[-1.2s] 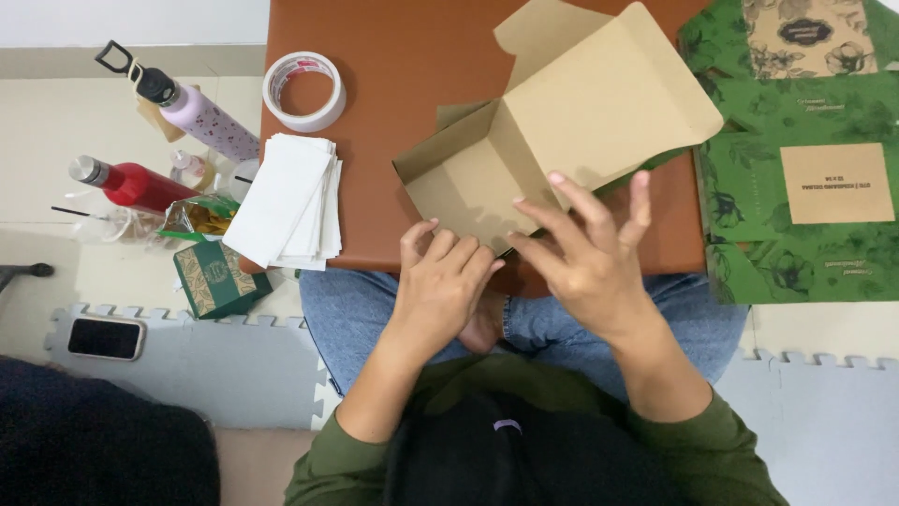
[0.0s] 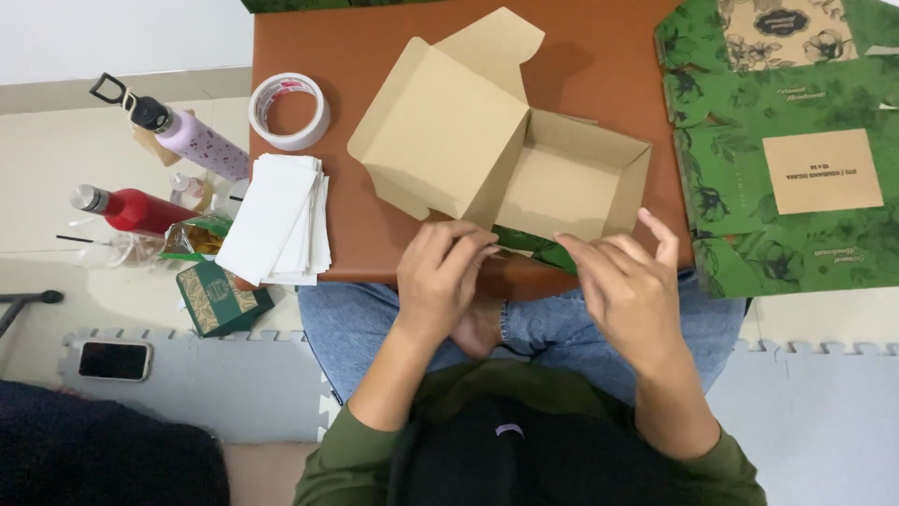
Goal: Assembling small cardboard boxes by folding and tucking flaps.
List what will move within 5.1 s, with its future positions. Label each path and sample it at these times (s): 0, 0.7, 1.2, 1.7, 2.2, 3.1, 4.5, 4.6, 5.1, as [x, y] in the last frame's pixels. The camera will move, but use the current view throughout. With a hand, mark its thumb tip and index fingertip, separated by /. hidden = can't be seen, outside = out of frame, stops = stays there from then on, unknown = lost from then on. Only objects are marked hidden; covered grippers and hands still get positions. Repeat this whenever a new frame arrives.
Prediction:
green and kraft floral cardboard box: [520, 166] [523, 155] [541, 157] [546, 141] [546, 141] [546, 141] [537, 127] [542, 134] [542, 149]
white paper liner sheet: [267, 218] [267, 218] [267, 218] [267, 218] [262, 207] [436, 329] [532, 172] [543, 178] [530, 189]
left hand: [495, 243]/[494, 236] [469, 215]/[487, 196] [478, 245]/[481, 230] [247, 294]/[243, 252] [267, 262]/[252, 242] [351, 333]/[364, 323] [483, 162]/[485, 152] [486, 159]/[492, 155] [458, 127]/[409, 47]
right hand: [582, 251]/[560, 235] [496, 306]/[489, 251] [570, 256]/[571, 222] [453, 325]/[445, 307] [446, 325]/[434, 308] [504, 315]/[517, 289] [560, 163]/[572, 146] [575, 105]/[586, 104] [683, 120]/[743, 24]

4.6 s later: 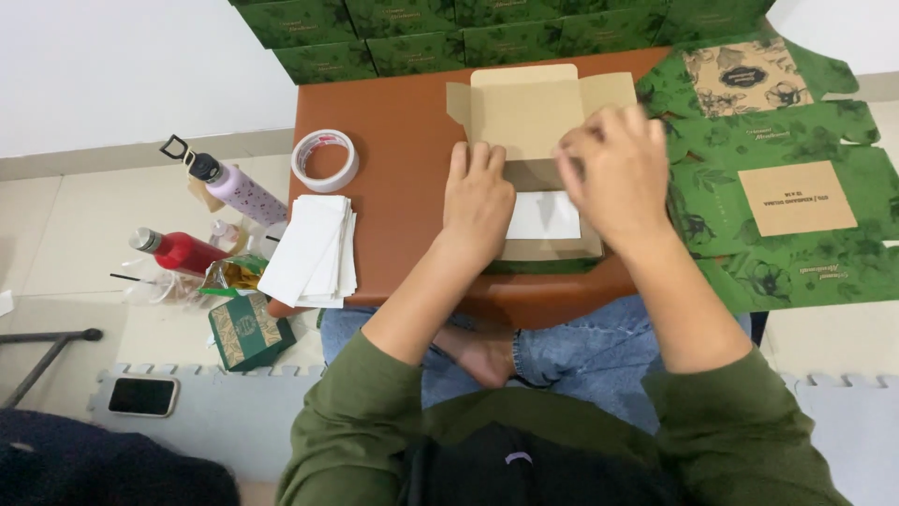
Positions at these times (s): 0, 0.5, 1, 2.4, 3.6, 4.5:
green and kraft floral cardboard box: [535, 177] [530, 184] [537, 219] [545, 221] [537, 211] outside
left hand: [488, 199]/[493, 196] [460, 168]/[421, 106] [463, 221]/[452, 165] [476, 249]/[468, 187] [481, 256]/[481, 253] outside
right hand: [561, 152]/[570, 151] [646, 160]/[681, 85] [608, 218]/[622, 187] [606, 260]/[606, 203] [607, 257]/[602, 258] outside

